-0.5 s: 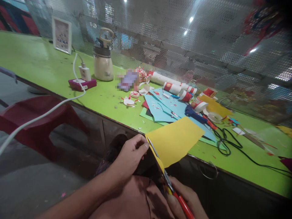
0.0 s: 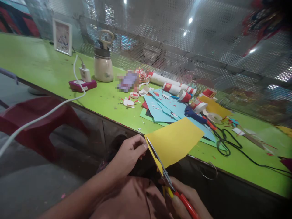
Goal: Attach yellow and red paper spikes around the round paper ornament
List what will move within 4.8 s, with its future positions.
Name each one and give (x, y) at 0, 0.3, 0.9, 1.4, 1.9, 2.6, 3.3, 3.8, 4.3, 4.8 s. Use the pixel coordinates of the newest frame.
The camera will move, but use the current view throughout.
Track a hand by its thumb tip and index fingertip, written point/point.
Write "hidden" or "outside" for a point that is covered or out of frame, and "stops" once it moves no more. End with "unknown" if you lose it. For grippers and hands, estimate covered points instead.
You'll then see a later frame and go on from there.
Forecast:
red and yellow handled scissors: hidden hidden (170, 182) (171, 182) (171, 182) (194, 164) (183, 134) (177, 116) (169, 119) (170, 121)
yellow paper sheet: (175, 142) (175, 141) (175, 142) (176, 142) (177, 142) (176, 143) (172, 131) (179, 121) (175, 122) (173, 122)
pointed yellow paper cutout: hidden hidden hidden hidden hidden (153, 159) (144, 163) (163, 151) (182, 92) (178, 94)
left hand: (149, 145)/(147, 151) (148, 144)/(146, 151) (149, 145)/(147, 151) (149, 146)/(147, 152) (150, 146)/(148, 152) (148, 145)/(146, 151) (146, 151)/(140, 158) (163, 132)/(157, 138) (178, 89)/(177, 91) (181, 96)/(177, 98)

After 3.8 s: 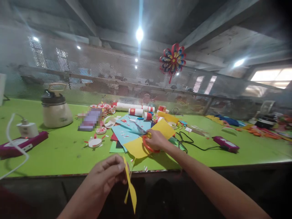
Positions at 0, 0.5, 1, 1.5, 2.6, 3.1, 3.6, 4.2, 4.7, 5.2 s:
red and yellow handled scissors: (146, 137) (140, 143) stops
yellow paper sheet: (149, 140) (145, 143) stops
pointed yellow paper cutout: (130, 185) (138, 120) (136, 122) (141, 127) (139, 124) (139, 125) (137, 126) (140, 125) (139, 123) (143, 129)
left hand: (127, 166)/(123, 175) (134, 119)/(134, 120) (139, 123)/(137, 125) (143, 124)/(143, 128) (137, 120)/(137, 122) (142, 126)/(141, 128) (142, 127)/(141, 128) (136, 121)/(136, 124) (127, 116)/(127, 118) (142, 130)/(147, 131)
right hand: (146, 138)/(147, 133) (138, 144)/(140, 141) (137, 124)/(138, 131) (140, 128)/(143, 135) (143, 127)/(142, 130) (142, 129)/(140, 131) (142, 129)/(141, 131) (142, 126)/(145, 131) (143, 125)/(146, 131) (143, 128)/(147, 132)

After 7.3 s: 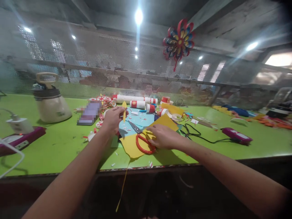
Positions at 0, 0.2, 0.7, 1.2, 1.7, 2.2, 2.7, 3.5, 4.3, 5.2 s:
red and yellow handled scissors: (142, 136) (142, 136) (150, 123) (133, 126) stops
yellow paper sheet: (147, 137) (147, 137) (147, 137) (147, 137) (147, 137) (150, 155) (149, 154) (210, 130) (147, 152) (145, 137)
pointed yellow paper cutout: (124, 112) (125, 113) (122, 110) (127, 118) (144, 139) (143, 139) (142, 127) (127, 134) (131, 113) (132, 107)
thin yellow paper strip: (123, 187) (123, 187) (123, 187) (123, 187) (113, 180) outside hidden hidden hidden hidden
light blue paper sheets: (138, 120) (138, 120) (138, 120) (138, 120) (138, 120) (138, 120) (138, 120) (138, 120) (149, 123) (148, 121)
left hand: (126, 109)/(125, 110) (128, 110)/(127, 112) (125, 107)/(123, 108) (130, 115)/(129, 115) (146, 141)/(147, 140) (145, 141)/(146, 140) (143, 129)/(142, 129) (134, 133)/(131, 136) (137, 113)/(133, 112) (139, 109)/(136, 110)
right hand: (150, 141)/(147, 134) (147, 145)/(139, 132) (146, 122)/(145, 118) (133, 125)/(134, 123) (112, 212)/(105, 191) outside (150, 198)/(142, 194) (210, 147)/(209, 137) (142, 154)/(137, 149) (128, 139)/(132, 135)

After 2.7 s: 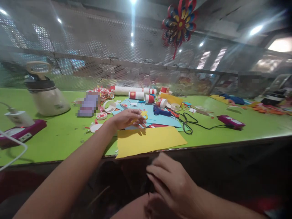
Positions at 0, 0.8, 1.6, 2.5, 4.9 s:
yellow paper sheet: (150, 141) (207, 116) (148, 139) (146, 126) (149, 127)
pointed yellow paper cutout: (143, 116) (128, 123) (131, 103) (132, 97) (139, 120)
light blue paper sheets: (150, 117) (150, 117) (149, 113) (147, 111) (147, 116)
left hand: (143, 118)/(142, 118) (135, 122)/(132, 124) (137, 103)/(133, 102) (138, 99)/(136, 99) (144, 118)/(143, 118)
right hand: (152, 175)/(145, 173) (207, 131)/(206, 122) (144, 140)/(139, 137) (129, 128)/(132, 125) unknown

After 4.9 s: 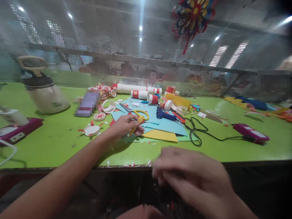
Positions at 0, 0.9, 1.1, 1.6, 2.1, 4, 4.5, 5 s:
pointed yellow paper cutout: (136, 125) (139, 138) (137, 136) (137, 133) (135, 138) hidden hidden (134, 135)
left hand: (142, 124)/(141, 124) (148, 131)/(144, 134) (143, 128)/(138, 134) (127, 144)/(139, 137) (126, 147)/(139, 138) unknown

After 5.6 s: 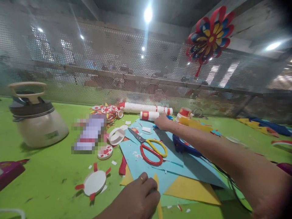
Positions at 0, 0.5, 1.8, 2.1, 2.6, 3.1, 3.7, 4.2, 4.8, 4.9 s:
blue and black marker pen: (157, 127) (165, 98) (196, 153) (193, 166) (181, 176) (180, 177) (180, 177) (181, 177) (179, 173) (182, 170)
left hand: (152, 197)/(157, 202) (155, 196)/(158, 203) (155, 207)/(162, 213) (154, 195)/(159, 200) (149, 184)/(153, 182) (148, 185)/(153, 187) (145, 185)/(152, 184) (152, 180)/(150, 181) (154, 176)/(155, 186) (152, 177)/(152, 187)
right hand: (157, 126)/(156, 122) (163, 102)/(164, 102) (199, 154)/(195, 145) (194, 165)/(191, 156) (186, 177)/(184, 169) (184, 180)/(182, 171) (183, 179)/(181, 172) (183, 178)/(181, 171) (185, 177)/(182, 169) (186, 174)/(184, 167)

